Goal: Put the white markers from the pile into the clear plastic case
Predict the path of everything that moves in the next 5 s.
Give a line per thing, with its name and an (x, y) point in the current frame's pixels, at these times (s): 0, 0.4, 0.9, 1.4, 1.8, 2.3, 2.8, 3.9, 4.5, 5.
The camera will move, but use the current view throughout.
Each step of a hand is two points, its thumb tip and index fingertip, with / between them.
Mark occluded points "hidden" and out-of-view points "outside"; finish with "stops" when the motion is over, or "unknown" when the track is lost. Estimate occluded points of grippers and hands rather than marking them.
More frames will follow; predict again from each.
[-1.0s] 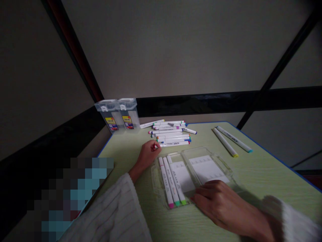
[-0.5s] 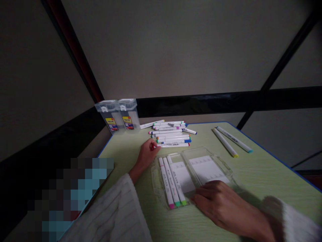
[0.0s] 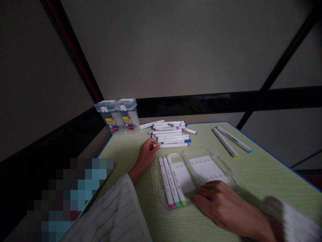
white marker with red caps: (172, 145) (173, 147) (172, 147) (172, 149) (171, 150) (171, 153) (172, 156) (175, 161) (177, 163) (177, 164)
left hand: (159, 145)/(157, 146) (159, 143)/(158, 147) (156, 142)/(155, 147) (155, 141)/(154, 147) (153, 140)/(153, 147) (153, 140)/(154, 147) (154, 139)/(155, 147) (158, 140)/(159, 148) (160, 142)/(161, 149) (161, 143)/(161, 149)
right hand: (193, 202)/(200, 212) (193, 202)/(200, 212) (193, 201)/(200, 211) (193, 202)/(201, 211) (193, 201)/(201, 212) (197, 186)/(203, 197) (195, 180)/(204, 190) (193, 180)/(199, 189) (193, 182)/(199, 190) (193, 183)/(198, 190)

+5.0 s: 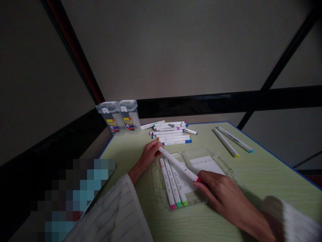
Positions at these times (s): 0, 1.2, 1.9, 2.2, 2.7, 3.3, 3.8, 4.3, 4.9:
white marker with red caps: (178, 164) (179, 166) (179, 169) (179, 170) (181, 173) (181, 175) (181, 176) stops
left hand: (162, 143)/(162, 150) (163, 144)/(161, 145) (165, 147)/(164, 147) (168, 150)/(166, 147) (169, 154)/(170, 148) (170, 156)/(172, 147) (170, 156)/(173, 149) stops
right hand: (194, 184)/(199, 190) (194, 188)/(202, 194) (192, 195)/(200, 199) (191, 199)/(196, 196) (191, 204)/(183, 181) (191, 207)/(182, 182) (190, 209)/(181, 183) (189, 211)/(181, 183) (190, 214)/(181, 185)

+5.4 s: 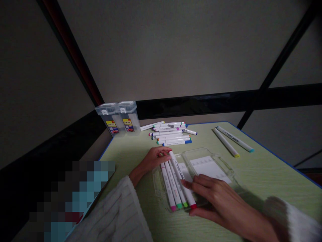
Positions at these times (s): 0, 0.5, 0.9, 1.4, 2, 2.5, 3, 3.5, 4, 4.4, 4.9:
white marker with red caps: (181, 178) (181, 178) (181, 177) (180, 177) (180, 178) (179, 177) (180, 178) (181, 175) (181, 173) (183, 170) (185, 168)
left hand: (170, 158)/(172, 151) (170, 158)/(172, 151) (171, 158)/(172, 151) (170, 155)/(169, 152) (169, 154)/(168, 153) (169, 153)/(168, 154) stops
right hand: (191, 213)/(182, 187) (193, 211)/(182, 184) (192, 209)/(182, 184) (189, 210)/(180, 185) (191, 212)/(181, 186) (190, 212)/(178, 195) (190, 211)/(180, 199) (191, 207)/(182, 198) (192, 200)/(182, 186) (194, 193)/(185, 178) (197, 184)/(187, 169)

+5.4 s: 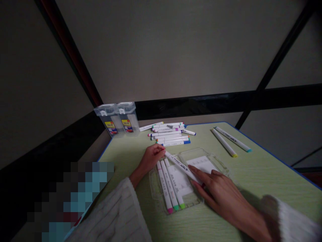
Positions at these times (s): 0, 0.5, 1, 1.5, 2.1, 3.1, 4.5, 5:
white marker with red caps: (184, 168) (184, 169) (184, 171) (184, 170) (184, 167) (192, 155) (203, 146) (206, 145)
right hand: (195, 182)/(188, 169) (194, 183)/(188, 170) (196, 184)/(190, 172) (196, 183)/(190, 172) (198, 181)/(191, 169) (205, 169)/(201, 159) (214, 160)/(212, 153) (218, 158)/(216, 152)

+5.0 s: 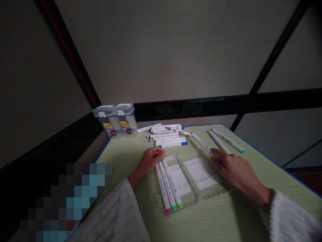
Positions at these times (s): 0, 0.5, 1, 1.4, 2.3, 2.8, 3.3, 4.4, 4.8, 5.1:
white marker with red caps: (204, 146) (207, 145) (207, 147) (209, 148) (210, 148) (215, 147) (217, 148) (218, 148) (220, 148) (220, 148)
right hand: (215, 158)/(213, 153) (217, 157)/(216, 153) (217, 158)/(216, 155) (219, 158)/(217, 156) (219, 158)/(218, 151) (222, 157)/(222, 150) (223, 159)/(218, 147) (223, 159)/(217, 148) (225, 158)/(220, 148) (224, 158)/(221, 148)

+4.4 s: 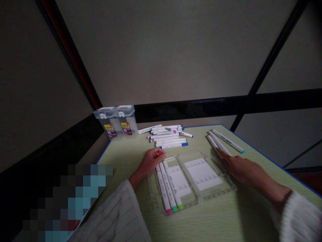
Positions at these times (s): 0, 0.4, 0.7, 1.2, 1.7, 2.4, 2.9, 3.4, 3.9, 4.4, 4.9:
left hand: (166, 156)/(165, 155) (166, 156)/(165, 155) (166, 156)/(165, 155) (166, 156)/(165, 155) (166, 156)/(165, 155) (166, 156)/(165, 155) (165, 155)/(165, 155) (160, 151)/(161, 149) (163, 153)/(165, 147) (164, 154)/(166, 149) (164, 154)/(167, 154)
right hand: (223, 160)/(217, 149) (225, 159)/(220, 149) (225, 159)/(221, 149) (229, 158)/(224, 149) (231, 157)/(224, 148) (223, 155)/(221, 149) (209, 166)/(204, 164) (199, 191)/(194, 193) (198, 192)/(195, 196) (196, 191)/(195, 196) (194, 189)/(194, 195)

